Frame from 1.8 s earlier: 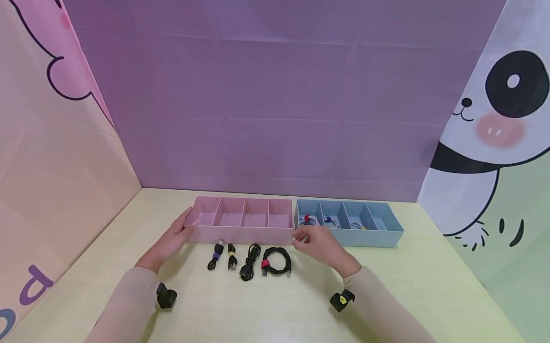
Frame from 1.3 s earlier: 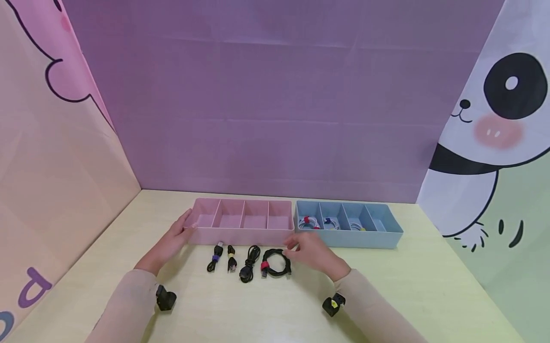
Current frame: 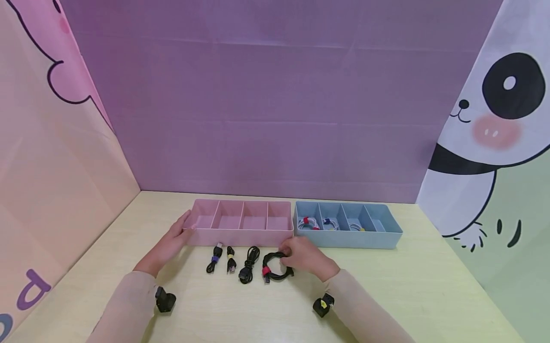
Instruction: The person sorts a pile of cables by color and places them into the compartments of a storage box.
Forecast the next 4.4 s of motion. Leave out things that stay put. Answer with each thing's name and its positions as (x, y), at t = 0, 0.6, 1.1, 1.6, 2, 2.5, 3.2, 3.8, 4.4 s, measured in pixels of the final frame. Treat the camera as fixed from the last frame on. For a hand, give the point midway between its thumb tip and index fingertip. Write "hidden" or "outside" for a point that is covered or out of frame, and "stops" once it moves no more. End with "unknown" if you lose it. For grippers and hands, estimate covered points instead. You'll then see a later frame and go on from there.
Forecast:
coiled black cable with red tie: (277, 266) (277, 266) (274, 264) (271, 261) (272, 258) (275, 250) (276, 242) (278, 234) (280, 228)
right hand: (273, 254) (273, 254) (271, 251) (268, 249) (269, 246) (273, 239) (275, 231) (276, 224) (279, 218)

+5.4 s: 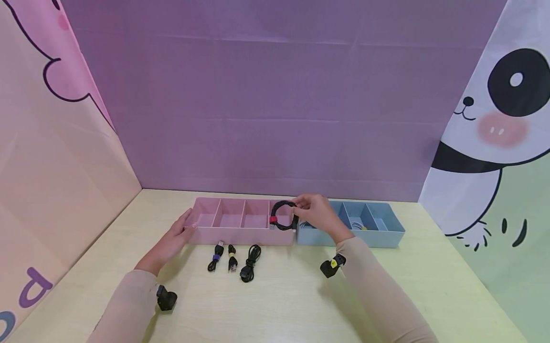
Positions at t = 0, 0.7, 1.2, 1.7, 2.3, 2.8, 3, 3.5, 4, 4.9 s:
right hand: (283, 206) (283, 202) (282, 204) (280, 206) (277, 209) (271, 217) (268, 219) (261, 228) (251, 240) (243, 250)

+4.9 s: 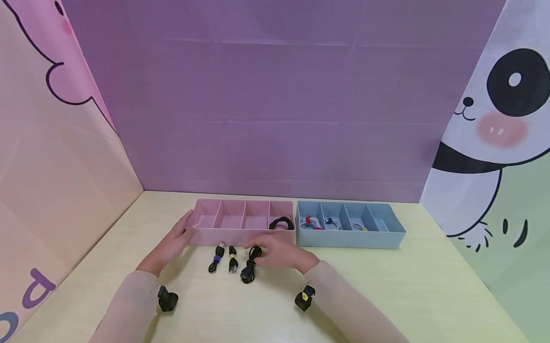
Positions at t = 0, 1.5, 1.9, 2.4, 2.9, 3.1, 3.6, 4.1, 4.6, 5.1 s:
bundled plain black cable: (251, 264) (253, 268) (249, 262) (250, 255) (251, 249) (251, 244) (253, 236) (253, 228) (253, 221) (255, 213)
right hand: (243, 251) (250, 266) (248, 262) (246, 256) (245, 249) (245, 245) (247, 237) (247, 229) (248, 223) (249, 216)

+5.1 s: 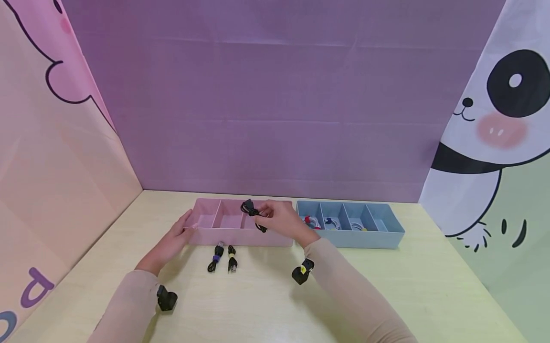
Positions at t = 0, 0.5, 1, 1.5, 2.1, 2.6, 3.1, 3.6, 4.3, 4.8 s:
right hand: (248, 216) (247, 211) (248, 210) (248, 209) (247, 210) (245, 214) (240, 218) (236, 226) (231, 239) (227, 250)

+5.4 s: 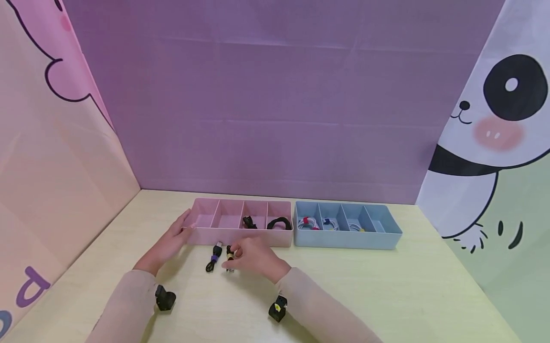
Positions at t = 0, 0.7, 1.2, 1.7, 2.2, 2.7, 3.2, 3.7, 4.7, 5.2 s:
small black cable with yellow tie: (230, 258) (230, 256) (232, 257) (230, 258) (230, 257) (230, 252) (229, 249) (228, 242) (226, 230) (227, 221)
right hand: (221, 257) (221, 262) (224, 259) (226, 261) (227, 259) (227, 255) (226, 252) (225, 246) (223, 235) (224, 226)

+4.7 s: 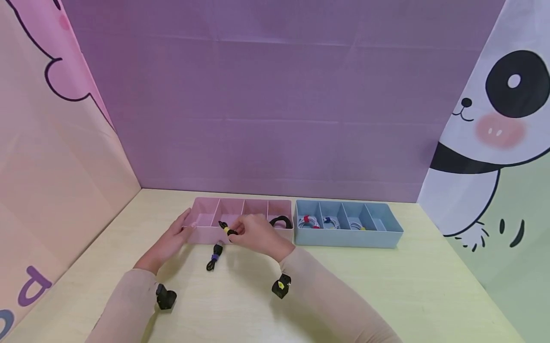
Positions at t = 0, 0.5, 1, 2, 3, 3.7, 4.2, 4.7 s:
small black cable with yellow tie: (227, 229) (227, 220) (225, 213) (229, 211) (229, 225) stops
right hand: (224, 234) (224, 224) (222, 218) (224, 215) (223, 217) (218, 225) (213, 238) (208, 247)

